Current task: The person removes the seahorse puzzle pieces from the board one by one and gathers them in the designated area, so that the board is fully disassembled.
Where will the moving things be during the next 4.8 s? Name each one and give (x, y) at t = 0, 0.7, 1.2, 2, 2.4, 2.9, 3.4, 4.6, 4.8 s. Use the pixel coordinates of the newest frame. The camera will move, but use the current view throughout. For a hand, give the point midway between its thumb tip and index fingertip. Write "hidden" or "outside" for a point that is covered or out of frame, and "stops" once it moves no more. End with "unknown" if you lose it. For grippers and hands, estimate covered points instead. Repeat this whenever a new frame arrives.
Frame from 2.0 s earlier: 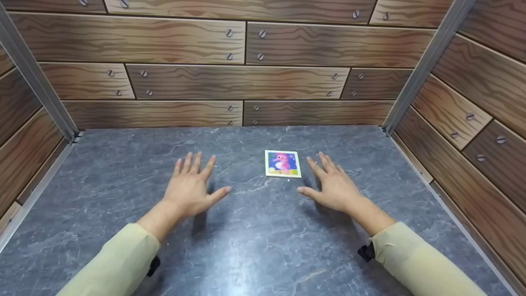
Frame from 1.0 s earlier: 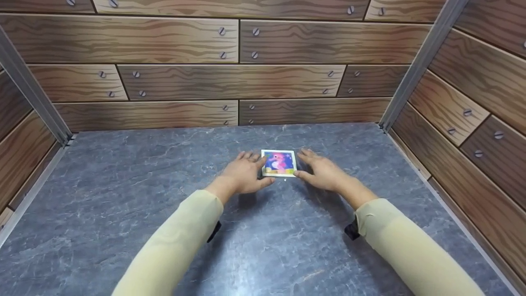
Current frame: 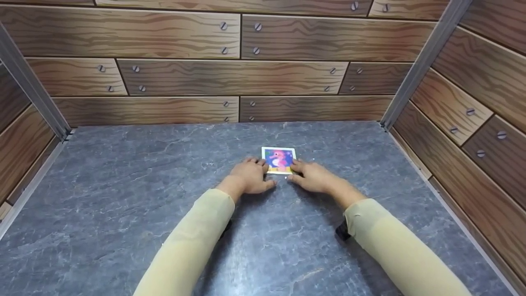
seahorse puzzle board: (279, 161) (276, 167) (272, 174) (264, 189) (261, 196) (256, 206) (253, 214) stops
blue and green puzzle piece: (270, 154) (265, 160) (261, 166) (252, 180) (249, 187) (243, 196) (240, 203) stops
pink seahorse head puzzle piece: (279, 154) (275, 160) (271, 166) (263, 180) (259, 186) (254, 196) (251, 203) stops
left hand: (280, 176) (276, 186) (272, 192) (263, 209) (259, 217) (253, 228) (250, 237) stops
right hand: (296, 173) (295, 180) (292, 188) (285, 202) (283, 210) (279, 222) (277, 229) stops

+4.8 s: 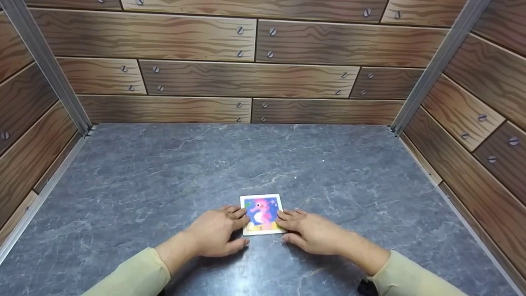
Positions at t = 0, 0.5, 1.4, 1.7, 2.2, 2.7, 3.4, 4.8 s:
right hand: (285, 230) (280, 209) (256, 202) (256, 205) stops

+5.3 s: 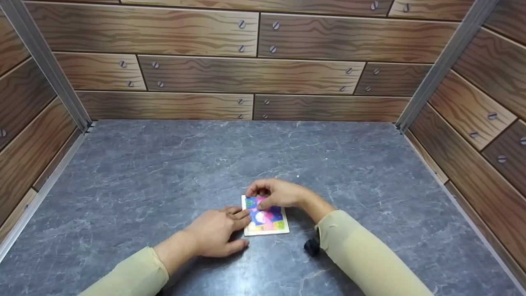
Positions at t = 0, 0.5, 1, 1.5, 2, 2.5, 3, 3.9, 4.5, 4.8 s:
blue and green puzzle piece: (251, 203) (251, 203) (251, 203) (250, 202) (250, 202) (250, 202) (249, 195) (281, 176) (291, 179) (291, 180)
right hand: (261, 205) (262, 202) (261, 204) (260, 206) (260, 206) (259, 203) (260, 196) (291, 180) (301, 182) (301, 182)

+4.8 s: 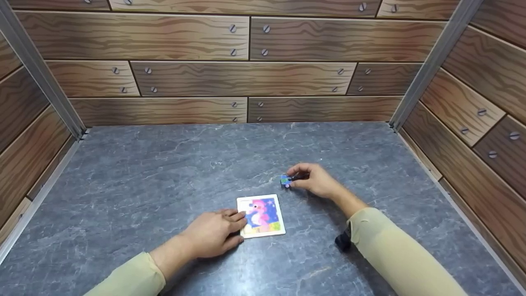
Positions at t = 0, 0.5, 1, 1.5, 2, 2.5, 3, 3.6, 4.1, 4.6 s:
right hand: (296, 183) (293, 185) (293, 185) (293, 186) (293, 186) (280, 191) (270, 197) (263, 204) stops

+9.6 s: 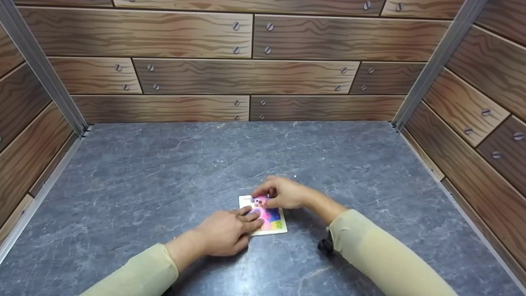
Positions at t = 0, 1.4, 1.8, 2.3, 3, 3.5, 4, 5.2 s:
pink seahorse head puzzle piece: (261, 201) (288, 177) (295, 176) (300, 177) stops
right hand: (267, 204) (295, 180) (301, 179) (307, 180) (309, 184) (309, 185) (309, 185) (299, 184)

